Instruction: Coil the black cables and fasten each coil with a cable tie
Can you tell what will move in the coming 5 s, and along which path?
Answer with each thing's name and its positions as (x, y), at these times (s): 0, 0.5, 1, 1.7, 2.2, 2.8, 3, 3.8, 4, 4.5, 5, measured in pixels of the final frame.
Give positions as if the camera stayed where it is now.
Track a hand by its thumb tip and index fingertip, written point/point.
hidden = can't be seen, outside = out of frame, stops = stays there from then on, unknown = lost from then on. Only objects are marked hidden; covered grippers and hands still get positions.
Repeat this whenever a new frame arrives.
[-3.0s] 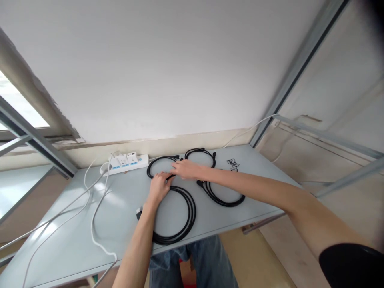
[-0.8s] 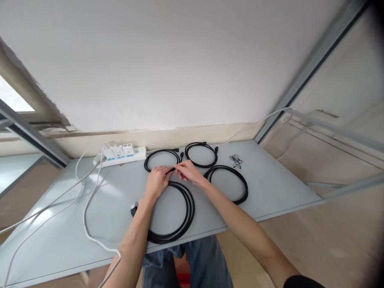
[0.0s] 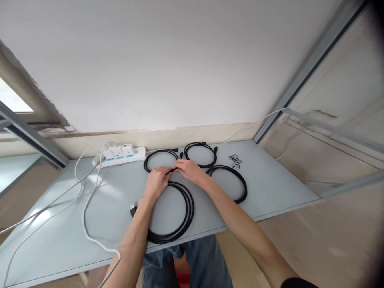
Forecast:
right hand: (176, 169)/(173, 170) (174, 167)/(178, 172) (174, 166)/(176, 174) (176, 169)/(173, 171) (175, 168)/(177, 171) (174, 167)/(177, 175) (173, 166)/(179, 176) (175, 168)/(177, 171) (175, 168)/(180, 174) (176, 167)/(178, 172) (176, 168)/(172, 163)

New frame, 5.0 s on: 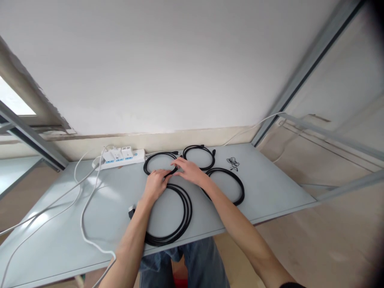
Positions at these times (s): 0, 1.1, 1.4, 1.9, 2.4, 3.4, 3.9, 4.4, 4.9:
coiled black cable: (161, 163) (162, 164) (162, 164) (162, 163) (162, 164) (159, 162) (168, 161) (168, 162) (132, 177)
left hand: (171, 175)/(172, 172) (172, 175)/(173, 172) (172, 175)/(173, 173) (171, 175)/(173, 172) (172, 175)/(173, 172) (164, 169)/(165, 166) (174, 176)/(176, 176) (175, 178)/(173, 182) (142, 183)/(139, 189)
right hand: (174, 171)/(171, 166) (173, 168)/(179, 175) (173, 167)/(178, 174) (174, 170)/(174, 172) (171, 170)/(177, 174) (180, 156)/(180, 164) (185, 154)/(181, 154) (192, 151)/(179, 153) (173, 162)/(167, 172)

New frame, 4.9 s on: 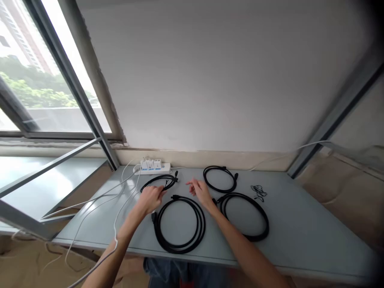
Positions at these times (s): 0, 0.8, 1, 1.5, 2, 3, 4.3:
coiled black cable: (158, 184) (146, 188) stops
thick coiled black cable: (179, 224) (182, 213) (188, 209) (183, 205) (183, 206) (184, 185) (184, 184)
left hand: (165, 191)/(162, 195) (174, 189)/(183, 179) (187, 193)/(195, 194) (188, 226)/(184, 228) (181, 226)/(175, 228) (189, 203)/(188, 206) (189, 198)/(184, 200)
right hand: (192, 178)/(186, 186) (190, 185)/(188, 181) (202, 177)/(200, 171) (185, 193)/(179, 193) (193, 229)/(199, 226) (198, 198)/(197, 199) (234, 189)/(230, 182)

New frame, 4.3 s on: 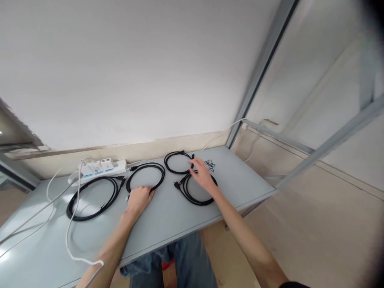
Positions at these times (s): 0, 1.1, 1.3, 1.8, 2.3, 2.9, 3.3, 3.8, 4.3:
black twist tie: hidden (181, 164) (148, 178) (152, 178) (158, 174) stops
left hand: (153, 190)/(148, 194) (156, 190)/(148, 196) (155, 190)/(147, 197) (154, 187)/(148, 193) (152, 189)/(149, 194) (152, 188)/(150, 194) (152, 188)/(150, 194) (152, 187)/(151, 192) (153, 188)/(155, 188)
right hand: (191, 169)/(187, 163) (182, 162)/(181, 163) (148, 174)/(149, 176) (155, 175)/(154, 176) (161, 172)/(157, 175) (158, 176)/(155, 178) (156, 176)/(155, 179) (156, 176)/(154, 179) (158, 175)/(158, 177)

